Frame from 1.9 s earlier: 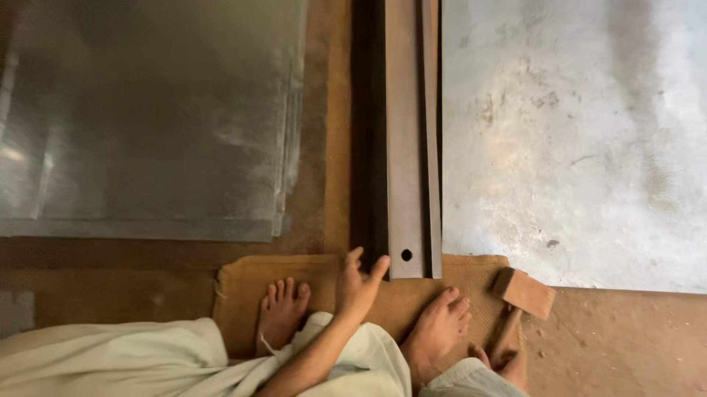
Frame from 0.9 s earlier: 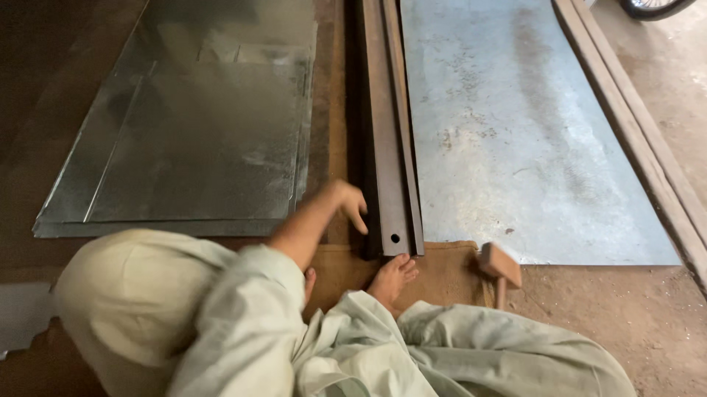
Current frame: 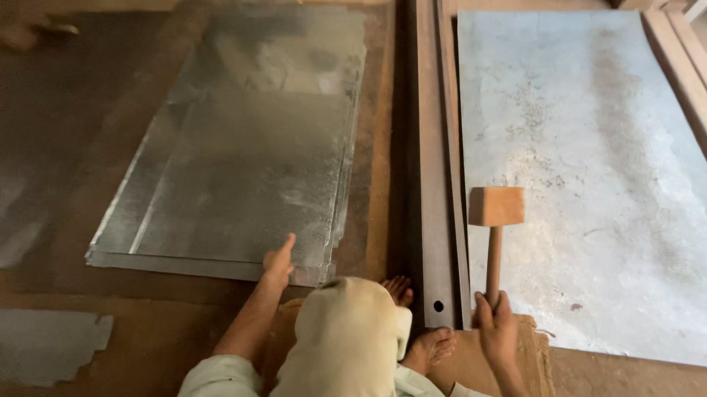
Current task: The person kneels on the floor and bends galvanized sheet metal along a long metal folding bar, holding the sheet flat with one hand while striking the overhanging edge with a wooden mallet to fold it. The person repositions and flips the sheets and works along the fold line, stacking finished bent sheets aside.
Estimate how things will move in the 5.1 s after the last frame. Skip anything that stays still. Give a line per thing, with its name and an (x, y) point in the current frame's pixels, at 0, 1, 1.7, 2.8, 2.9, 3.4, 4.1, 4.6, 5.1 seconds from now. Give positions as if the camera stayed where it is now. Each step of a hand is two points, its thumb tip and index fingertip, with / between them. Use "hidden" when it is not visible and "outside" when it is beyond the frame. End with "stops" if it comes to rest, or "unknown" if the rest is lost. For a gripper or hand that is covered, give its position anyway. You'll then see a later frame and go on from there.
wooden mallet: (496, 224) (523, 272) stops
galvanized metal sheet with a crease: (237, 171) (243, 185) (248, 182) (342, 190) (329, 186) (340, 182) (325, 182) (322, 176) (325, 176)
left hand: (294, 230)/(276, 248) (232, 259)/(235, 270) (242, 239)/(240, 250) (252, 280)/(250, 290) (242, 276)/(231, 289) (255, 267)/(253, 279) (245, 281)/(225, 284) (243, 275)/(224, 274) (267, 263)/(228, 272)
right hand: (476, 297)/(481, 306) (406, 289)/(410, 282) (351, 266)/(351, 267) (477, 278)/(480, 273) (474, 282)/(479, 276) (465, 279)/(472, 273) (444, 285)/(452, 275) (434, 279)/(447, 267) (441, 276)/(446, 269)

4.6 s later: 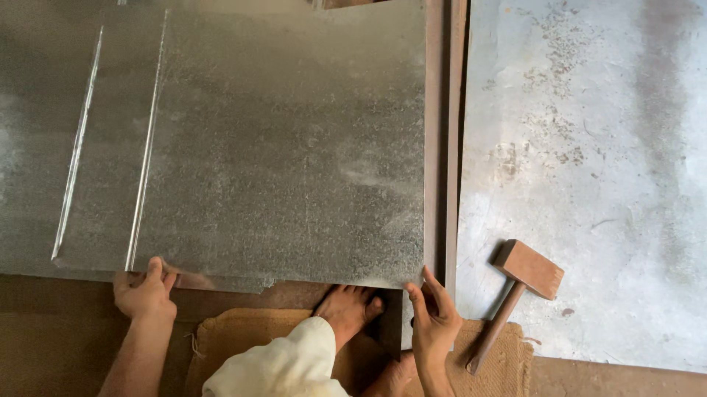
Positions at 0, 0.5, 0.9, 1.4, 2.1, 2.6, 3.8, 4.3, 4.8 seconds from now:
wooden mallet: (521, 282) (521, 282) (521, 282) (523, 282) (448, 311) outside (533, 313) (459, 206) (533, 16)
galvanized metal sheet with a crease: (256, 143) (260, 145) (253, 142) (246, 144) (250, 162) (254, 165) (256, 148) (249, 138) (251, 145)
left hand: (158, 262)/(131, 259) (192, 247)/(136, 260) (399, 204)/(446, 160) (389, 203)/(413, 172) (395, 208)/(411, 181) (391, 205)/(407, 182) (407, 185)/(408, 178) (426, 133)/(400, 89) (417, 138)/(406, 99)
right hand: (412, 286)/(428, 268) (420, 280)/(426, 268) (422, 276)/(425, 265) (476, 320)/(507, 319) (440, 385)/(433, 396) outside (472, 378)/(455, 388) (447, 264)/(443, 280) (501, 106)/(489, 123)

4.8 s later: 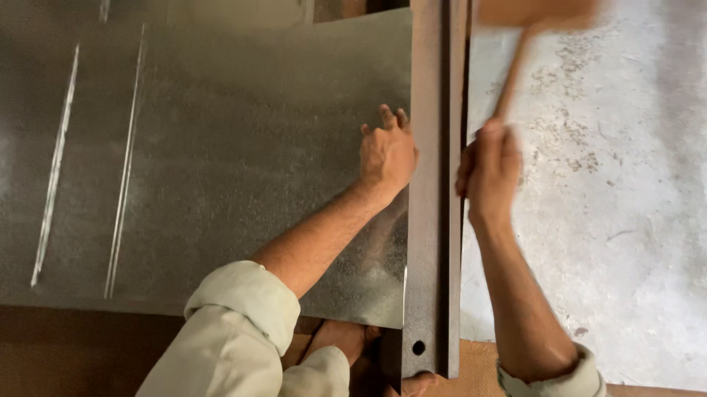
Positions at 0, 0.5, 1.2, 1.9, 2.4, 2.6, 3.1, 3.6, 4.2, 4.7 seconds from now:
wooden mallet: (528, 24) (499, 12) (532, 14) (454, 28) (542, 7) (662, 14) (520, 43) (455, 127) (461, 186) (530, 312)
left hand: (412, 150)/(398, 109) (409, 151)/(395, 110) (407, 148)/(394, 108) (411, 144)/(394, 105) (412, 178)/(391, 118) (413, 176)/(390, 114) (414, 180)/(389, 115) (390, 205)/(383, 115) (383, 202)/(386, 114) (390, 204)/(391, 116)
right hand: (495, 122)/(484, 139) (470, 87)/(477, 101) (475, 82)/(467, 106) (431, 114)/(437, 116) (502, 106)/(501, 125) (512, 79)/(504, 88) (477, 130)/(466, 148) (452, 198)/(458, 212) (454, 265)/(464, 279) (476, 339)/(471, 347)

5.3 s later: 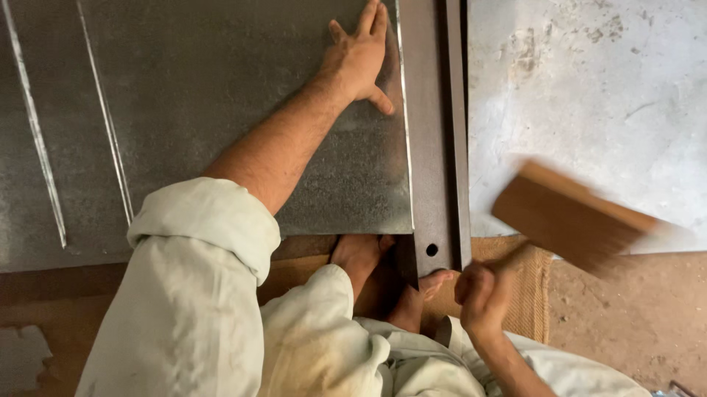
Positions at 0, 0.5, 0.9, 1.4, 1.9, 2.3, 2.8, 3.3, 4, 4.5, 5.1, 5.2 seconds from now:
wooden mallet: (552, 229) (613, 127) (575, 101) outside outside (473, 112) (584, 75) (597, 48) outside outside outside outside
galvanized metal sheet with a crease: (221, 90) (220, 87) (224, 90) (220, 86) (219, 96) (210, 93) (206, 86) (208, 84) (211, 92) (207, 94) (210, 91) (212, 88)
left hand: (387, 115)/outside (385, 111)/outside (381, 116)/outside (383, 116)/outside (382, 111)/outside (383, 111)/outside (384, 110)/outside (394, 104)/outside (394, 100)/outside (392, 114)/outside (393, 112)/(418, 34) (390, 113)/(414, 37)
right hand: (486, 266)/(480, 267) (500, 208)/(482, 222) (503, 159)/(478, 179) (490, 82)/(471, 95) outside/(445, 15) (477, 168)/(462, 201) (510, 126)/(483, 155) (515, 112)/(491, 146) (497, 74)/(481, 110) (547, 33)/(511, 68) (506, 14)/(481, 51) (486, 12)/(466, 49)

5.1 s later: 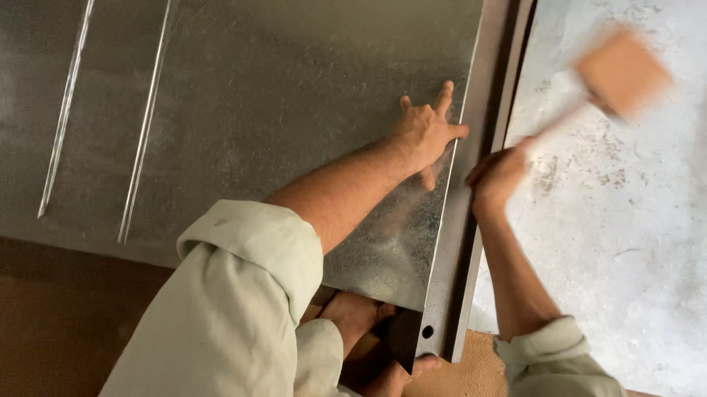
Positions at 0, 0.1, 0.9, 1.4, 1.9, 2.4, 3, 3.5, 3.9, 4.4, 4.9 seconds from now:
wooden mallet: (605, 88) (578, 82) (534, 58) (670, 273) (495, 239) (603, 327) (488, 340) (576, 340) (484, 330) (548, 287) (668, 262)
galvanized metal sheet with a crease: (262, 116) (266, 115) (263, 114) (261, 125) (260, 125) (257, 137) (259, 137) (257, 141) (259, 156) (250, 149) (255, 124)
left hand: (425, 188)/(465, 131) (422, 189)/(461, 132) (429, 190)/(439, 96) (421, 257)/(432, 157) (420, 253)/(433, 154) (424, 254)/(449, 156) (414, 278)/(430, 181) (418, 281)/(435, 182) (422, 282)/(439, 182) (412, 272)/(430, 168) (409, 272)/(428, 171)
right hand: (542, 140)/(513, 162) (527, 134)/(501, 156) (499, 134)/(487, 153) (581, 306)/(547, 309) (498, 275)/(475, 300) (504, 322)/(476, 335) (494, 373)/(492, 382) (522, 356)/(489, 363) (464, 354)/(454, 369) (506, 304)/(478, 331) (556, 274)/(523, 275)

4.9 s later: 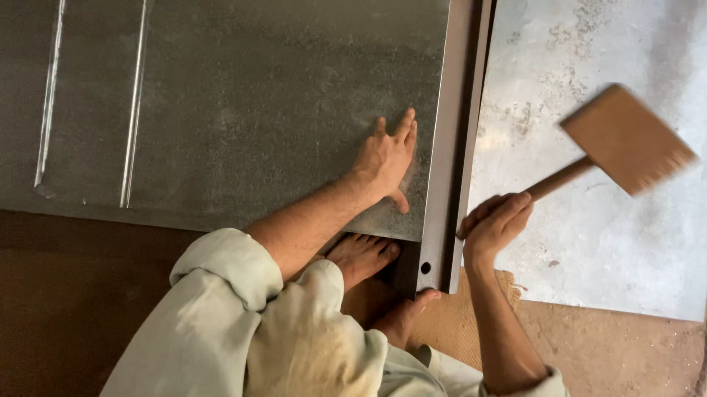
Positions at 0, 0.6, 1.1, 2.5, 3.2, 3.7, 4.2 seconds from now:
wooden mallet: (605, 153) (528, 216) (516, 217) (516, 217) (516, 217) hidden hidden
galvanized metal sheet with a crease: (243, 83) (251, 74) (280, 96) (423, 64) (335, 87) (338, 67) (344, 70)
left hand: (397, 216)/(408, 120) (397, 203)/(396, 139) (237, 206)/(245, 216) (250, 93)/(223, 90) (144, 113)/(132, 111) (369, 146)/(377, 106) (434, 144)/(460, 135)
right hand: (524, 197)/(497, 204) (493, 270)/(497, 280) (408, 172)/(428, 187) (391, 213)/(390, 215) (410, 196)/(410, 195) unknown

